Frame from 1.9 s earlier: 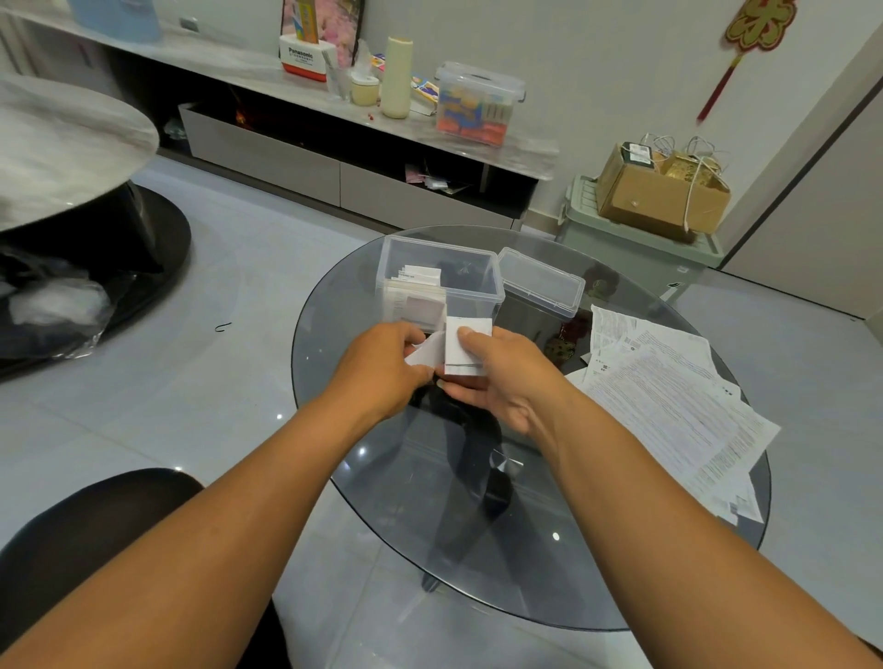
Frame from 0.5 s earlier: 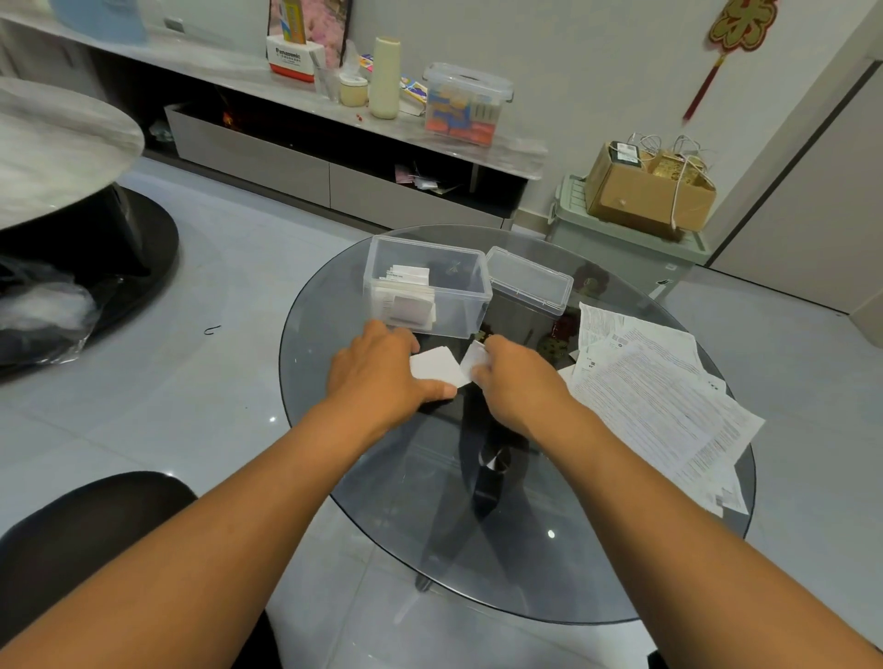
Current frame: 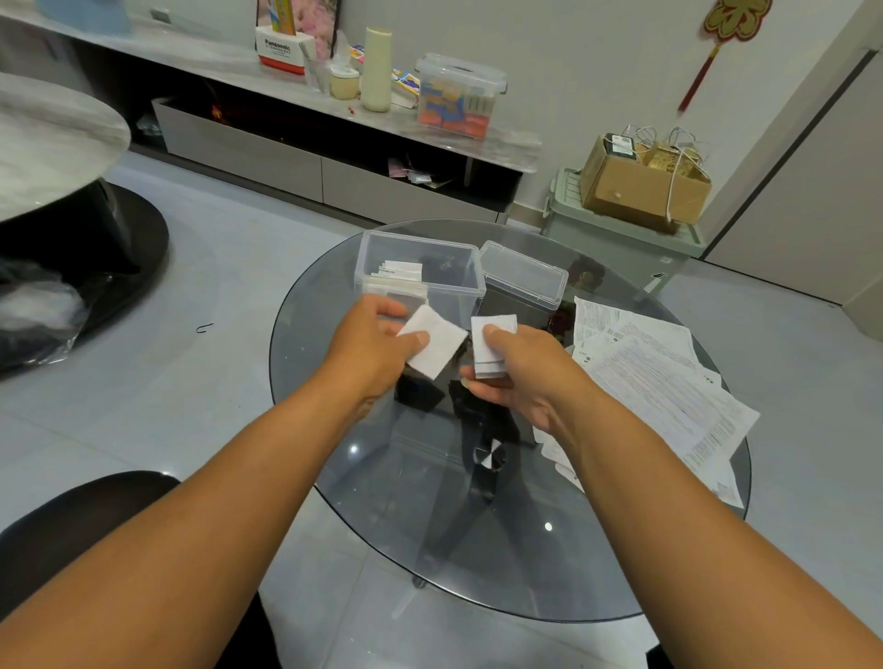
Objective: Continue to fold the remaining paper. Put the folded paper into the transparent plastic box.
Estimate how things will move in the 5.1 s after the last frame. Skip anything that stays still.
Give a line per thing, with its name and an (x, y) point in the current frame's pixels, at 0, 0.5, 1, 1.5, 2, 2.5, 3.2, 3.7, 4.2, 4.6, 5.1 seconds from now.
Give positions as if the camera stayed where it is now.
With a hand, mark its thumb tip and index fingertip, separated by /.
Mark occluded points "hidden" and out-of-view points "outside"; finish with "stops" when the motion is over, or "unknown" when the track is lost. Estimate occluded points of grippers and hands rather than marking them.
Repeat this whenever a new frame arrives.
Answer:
clear plastic box: (419, 279) (419, 279) (425, 277) (444, 326) (455, 343) (453, 346) (446, 342) (442, 335) stops
stack of folded white papers: (493, 343) (466, 330) (464, 346) (522, 251) (517, 271) (503, 277) (440, 312) (438, 310) (429, 314) (426, 294) (426, 294)
left hand: (422, 334)/(406, 315) (442, 318)/(459, 325) (411, 306)/(416, 267) (408, 339)/(419, 331) (445, 406)/(463, 329) (440, 387)/(446, 342) (421, 376)/(427, 328) (417, 378)/(426, 320) (412, 380)/(421, 317) (418, 366)/(410, 317) (415, 369)/(417, 325)
right hand: (487, 330)/(479, 331) (465, 308)/(462, 308) (477, 351)/(480, 344) (506, 260)/(507, 274) (497, 270)/(495, 284) (487, 288)/(488, 293) (455, 330)/(450, 342) (454, 324)/(448, 318) (424, 306)/(442, 319) (466, 310)/(461, 317) (461, 318)/(454, 337)

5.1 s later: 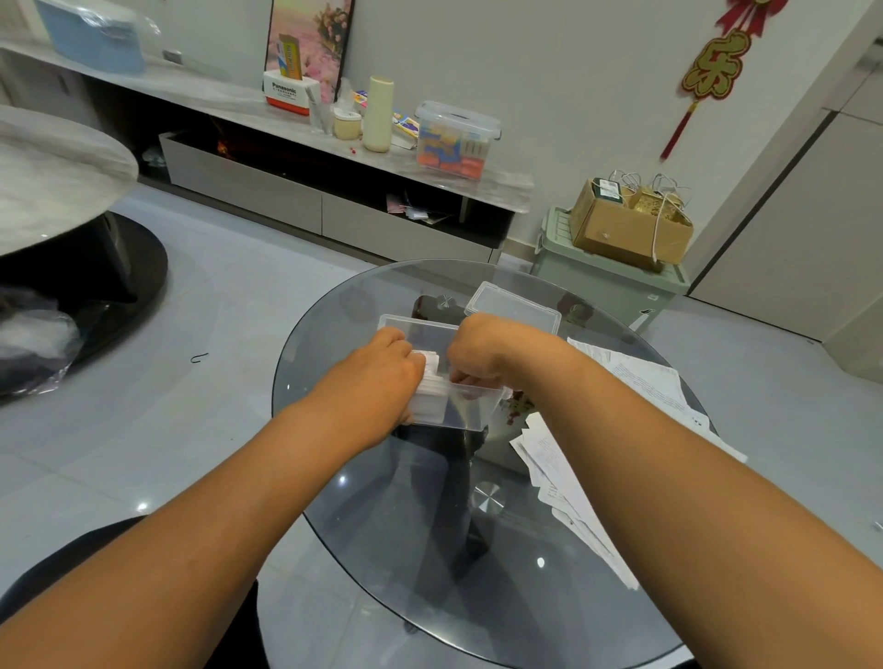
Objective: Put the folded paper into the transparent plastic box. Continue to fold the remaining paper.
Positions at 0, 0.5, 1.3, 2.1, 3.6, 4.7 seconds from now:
clear plastic box: (437, 374) (437, 374) (429, 328) stops
pale pink printed leaflet: (566, 462) (566, 462) (566, 462) (680, 473) (578, 450) (552, 461)
left hand: (414, 411)/(417, 367) (409, 410)/(414, 371) (401, 372)/(421, 305) (520, 478)/(539, 401) (517, 484)/(508, 420) (486, 450)/(495, 420)
right hand: (460, 362)/(453, 380) (440, 375)/(445, 390) (530, 373)/(523, 369) (548, 444)/(556, 466) (549, 495)/(551, 430) (537, 445)/(570, 460)

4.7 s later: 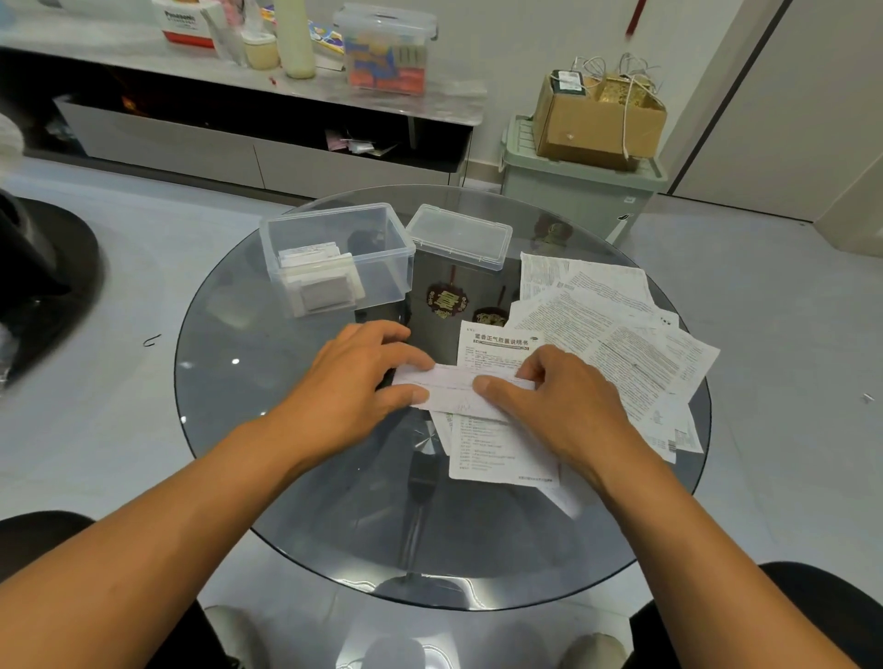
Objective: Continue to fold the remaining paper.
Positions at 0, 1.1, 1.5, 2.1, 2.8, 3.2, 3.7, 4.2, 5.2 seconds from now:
pale pink printed leaflet: (455, 390) (433, 384) (431, 339) (356, 345) stops
white leaflet with bold heading: (497, 430) (497, 430) (491, 407) (501, 406) (489, 398) (497, 388) (492, 387) (494, 391) (482, 389)
left hand: (424, 389)/(434, 354) (436, 401)/(451, 374) (452, 397)/(458, 371) (445, 389)/(476, 341) (461, 398)/(489, 372) (466, 445)/(475, 314) (457, 407)/(467, 330) (475, 416)/(467, 389) (459, 397)/(460, 376)
right hand: (478, 373)/(521, 384) (460, 387)/(459, 370) (494, 370)/(479, 364) (557, 388)/(538, 345) (515, 425)/(506, 418) (495, 413)/(505, 368) (519, 390)/(548, 324) (517, 425)/(492, 370) (483, 375)/(515, 387)

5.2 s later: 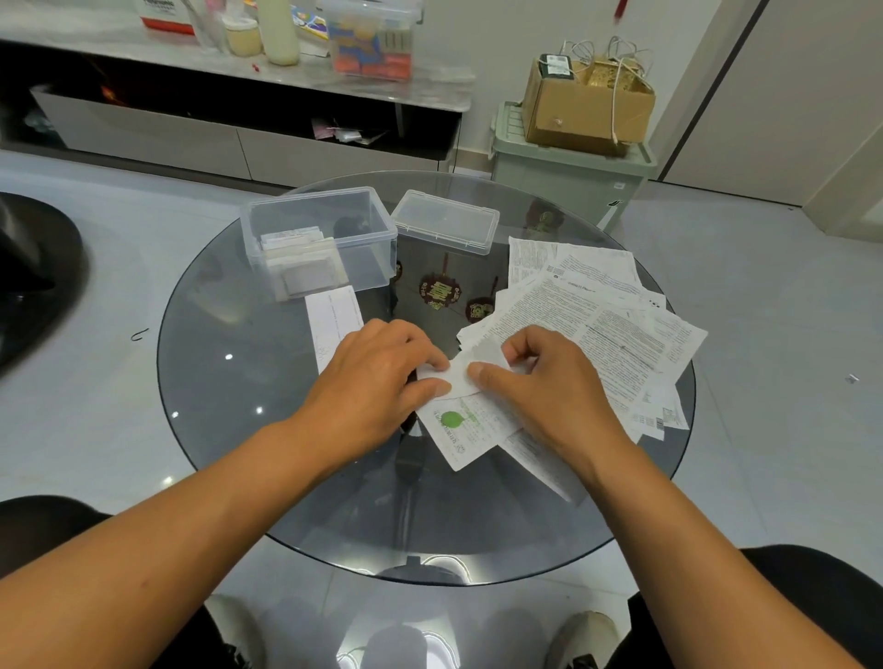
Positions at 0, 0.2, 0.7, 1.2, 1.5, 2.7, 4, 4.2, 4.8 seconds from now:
pale pink printed leaflet: (334, 324) (334, 324) (343, 347) (334, 351) (325, 351) (295, 314) (274, 349) stops
white leaflet with bold heading: (466, 370) (443, 365) (447, 380) (421, 344) (392, 338) (351, 330) stops
white leaflet with green logo: (465, 423) (465, 423) (465, 423) (465, 423) (465, 423) (465, 423) (485, 411) (480, 409) (470, 406)
left hand: (446, 380)/(447, 360) (447, 380)/(449, 333) (363, 351)/(337, 308) (358, 356)/(304, 276) (350, 366)/(299, 294) (302, 308)/(320, 291) (461, 381)/(483, 339) (475, 403)/(499, 339) (473, 429)/(479, 334)
right hand: (469, 357)/(501, 369) (461, 348)/(461, 381) (437, 385)/(459, 358) (439, 332)/(441, 301) (418, 317)/(421, 286) (393, 303)/(400, 256) (453, 452)/(462, 387) (483, 404)/(490, 414) (486, 408)/(505, 352)

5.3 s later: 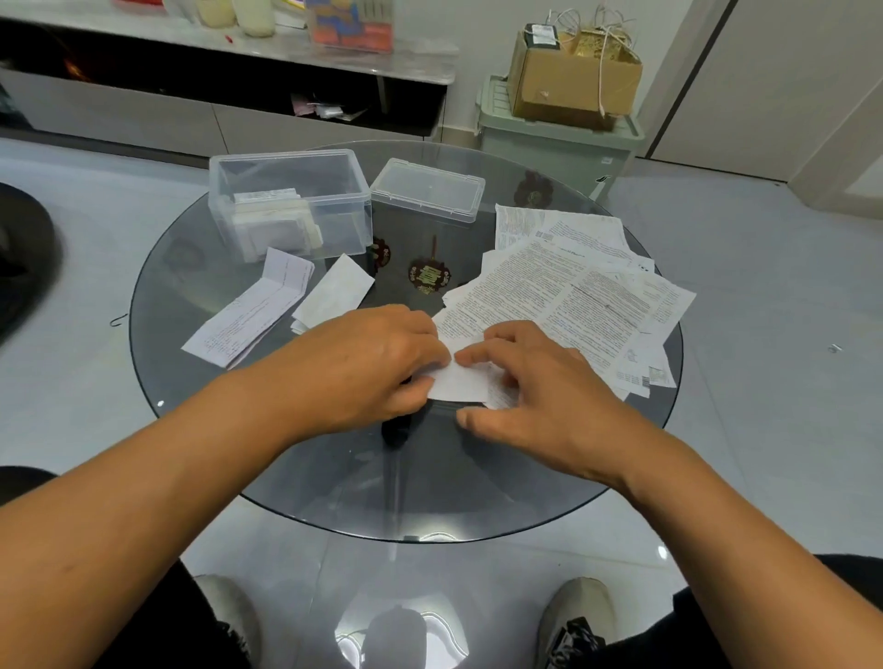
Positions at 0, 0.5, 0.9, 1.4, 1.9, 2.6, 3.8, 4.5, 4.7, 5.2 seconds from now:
white leaflet with green logo: (462, 377) (453, 364) (446, 377) (462, 372) (460, 369) (436, 334) hidden (343, 307) stops
large densely printed white sheet: (568, 309) (568, 309) (568, 309) (568, 309) (568, 309) (568, 309) (556, 324) (512, 355) (519, 363) (511, 357)
left hand: (433, 378)/(435, 370) (449, 400)/(454, 363) (455, 412)/(460, 359) (458, 371)/(432, 380) (453, 381)/(453, 348) (439, 308)/(471, 330) (404, 319)/(435, 276) (431, 372)/(435, 371) (448, 391)/(441, 373) (449, 334)/(433, 335)
right hand: (458, 412)/(456, 353) (491, 402)/(454, 322) (470, 375)/(461, 348) (457, 378)/(493, 387) (451, 389)/(491, 375) (451, 349)/(446, 326) (494, 383)/(492, 371) (525, 454)/(492, 379) (561, 431)/(542, 396) (551, 424)/(525, 350)

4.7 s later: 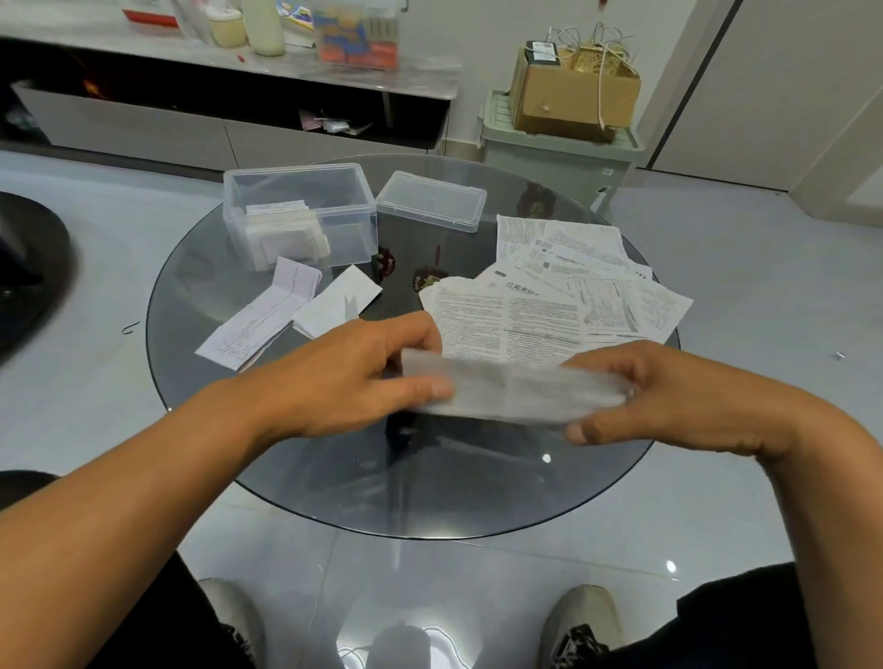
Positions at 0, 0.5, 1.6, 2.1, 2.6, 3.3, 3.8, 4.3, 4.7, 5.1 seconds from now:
large densely printed white sheet: (517, 366) (510, 360) (490, 346) (497, 348) (469, 355) (475, 353) (471, 366) (448, 352) (452, 370) (438, 362)
left hand: (449, 392)/(442, 375) (450, 337)/(434, 338) (468, 388)/(488, 336) (473, 406)/(480, 353) (467, 409)/(464, 278) (464, 335)/(444, 345) (454, 385)/(467, 350) (458, 397)/(463, 289) (448, 383)/(453, 346) (453, 388)/(459, 322)
right hand: (557, 430)/(540, 397) (548, 423)/(523, 353) (550, 288)/(566, 258) (533, 363)/(556, 280) (500, 325)/(475, 314) (491, 351)/(490, 348) (476, 371)/(509, 301) (470, 352)/(458, 337) (449, 382)/(467, 359) (446, 355)/(462, 363)

